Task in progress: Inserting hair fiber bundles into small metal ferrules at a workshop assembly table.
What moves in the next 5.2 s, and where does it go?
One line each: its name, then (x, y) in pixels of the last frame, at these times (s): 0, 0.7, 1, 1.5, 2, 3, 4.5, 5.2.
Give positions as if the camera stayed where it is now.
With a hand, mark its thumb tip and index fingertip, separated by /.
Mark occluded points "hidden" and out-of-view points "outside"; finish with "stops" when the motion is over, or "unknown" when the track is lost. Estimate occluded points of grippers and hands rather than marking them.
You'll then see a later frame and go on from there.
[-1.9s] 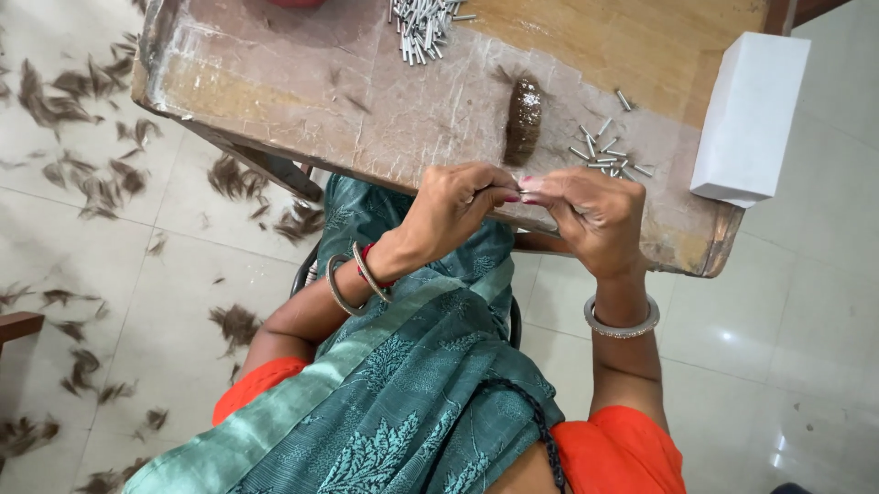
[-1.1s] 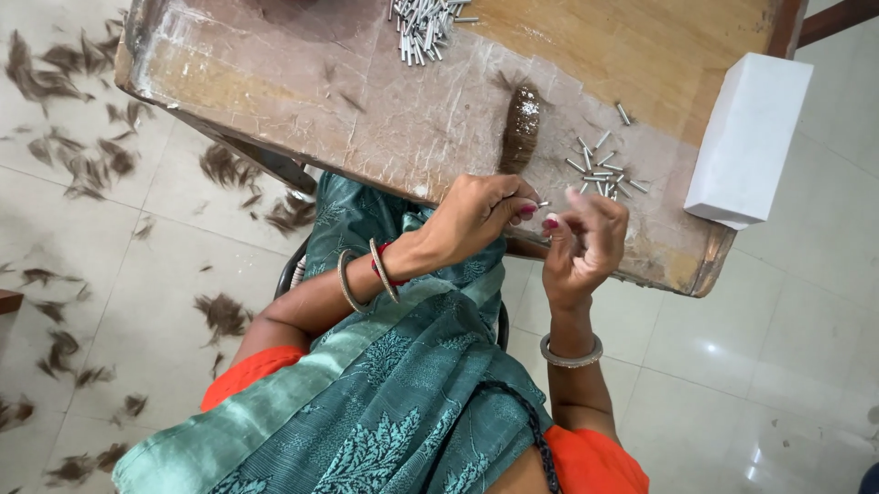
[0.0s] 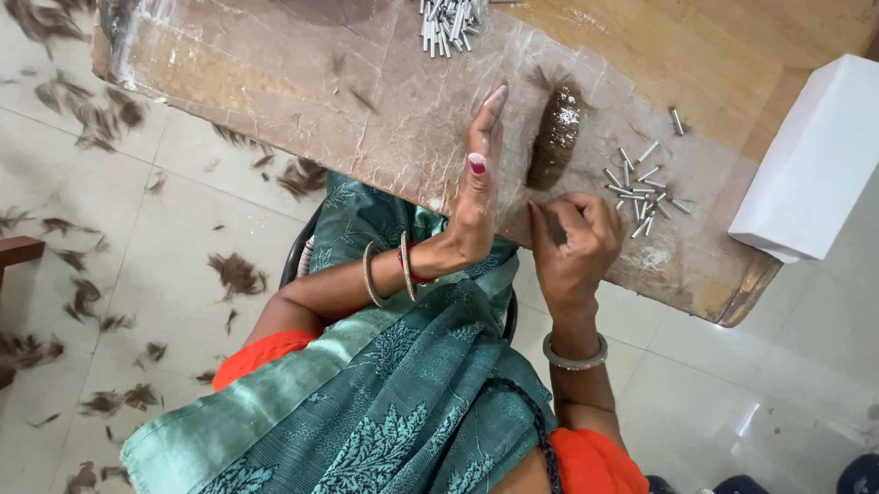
small silver metal ferrule: hidden hidden hidden hidden hidden hidden (624, 205) (513, 211)
small tuft of brown hair fibers: hidden hidden (541, 173) (542, 186) (557, 219) (556, 173) hidden (528, 214)
left hand: (471, 163)/(491, 90) (494, 162)/(505, 96) (529, 188)/(548, 158) (529, 188)/(534, 169) (549, 237)/(575, 210) (547, 166)/(545, 165) outside (522, 218)/(538, 220)
right hand: (533, 201)/(546, 198) (539, 182)/(549, 176) (542, 177)/(554, 171) (549, 193)/(562, 190) (569, 230)/(562, 216) (597, 185)/(613, 173) (628, 204)/(629, 204) (531, 214)/(527, 207)

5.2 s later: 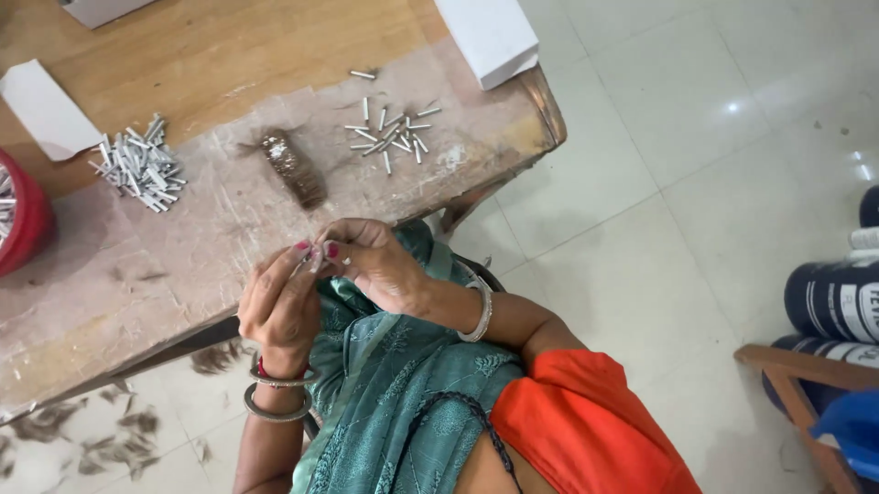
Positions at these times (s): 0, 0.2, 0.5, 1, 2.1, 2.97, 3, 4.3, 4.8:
small silver metal ferrule: (317, 257) (318, 255) (331, 224) (337, 211) (356, 216) (305, 247) (307, 247) (299, 237) (306, 229)
small tuft of brown hair fibers: (308, 257) (310, 254) (320, 236) (336, 207) (335, 227) (298, 250) (300, 249) (303, 234) (312, 224)
left hand: (312, 261)/(314, 256) (309, 259)/(314, 253) (315, 218)/(312, 212) (335, 208)/(345, 213) (323, 234)/(324, 223) (291, 253)/(289, 254) (291, 253)/(288, 256) (303, 237)/(282, 236) (308, 227)/(289, 228)
right hand: (333, 246)/(326, 244) (334, 249)/(329, 247) (344, 222)/(336, 205) (334, 218)/(338, 208) (361, 211)/(363, 204) (310, 244)/(302, 238) (310, 244)/(301, 238) (315, 229)/(292, 228) (316, 231)/(276, 205)

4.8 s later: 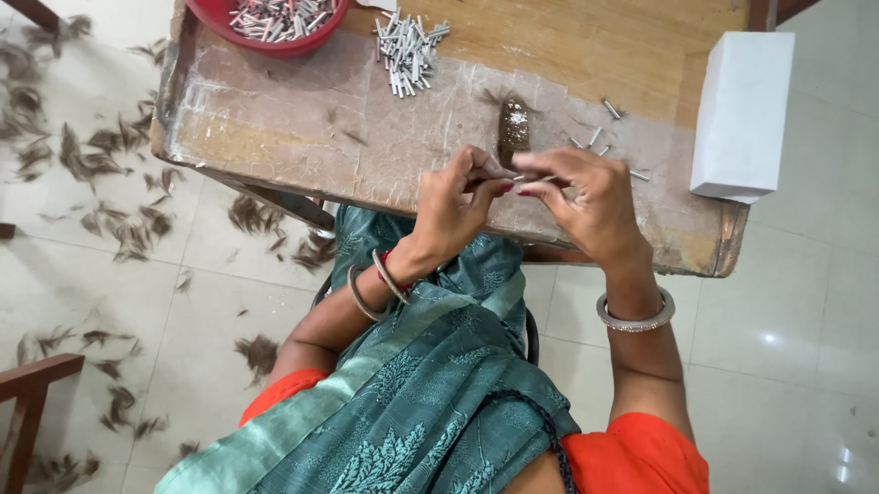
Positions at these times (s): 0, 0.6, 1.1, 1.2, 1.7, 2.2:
small silver metal ferrule: (522, 178) (514, 182) (517, 178) (517, 177) (523, 176) (513, 196)
small tuft of brown hair fibers: (510, 177) (508, 180) (513, 177) (513, 176) (519, 174) (505, 199)
left hand: (502, 177)/(490, 168) (501, 179)/(501, 163) (504, 180)/(506, 169) (505, 183)/(506, 169) (512, 177)/(513, 173) (479, 44)/(472, 45)
right hand: (523, 185)/(521, 144) (520, 178)/(539, 133) (519, 183)/(540, 139) (520, 183)/(541, 141) (525, 182)/(550, 150) (520, 195)/(552, 163)

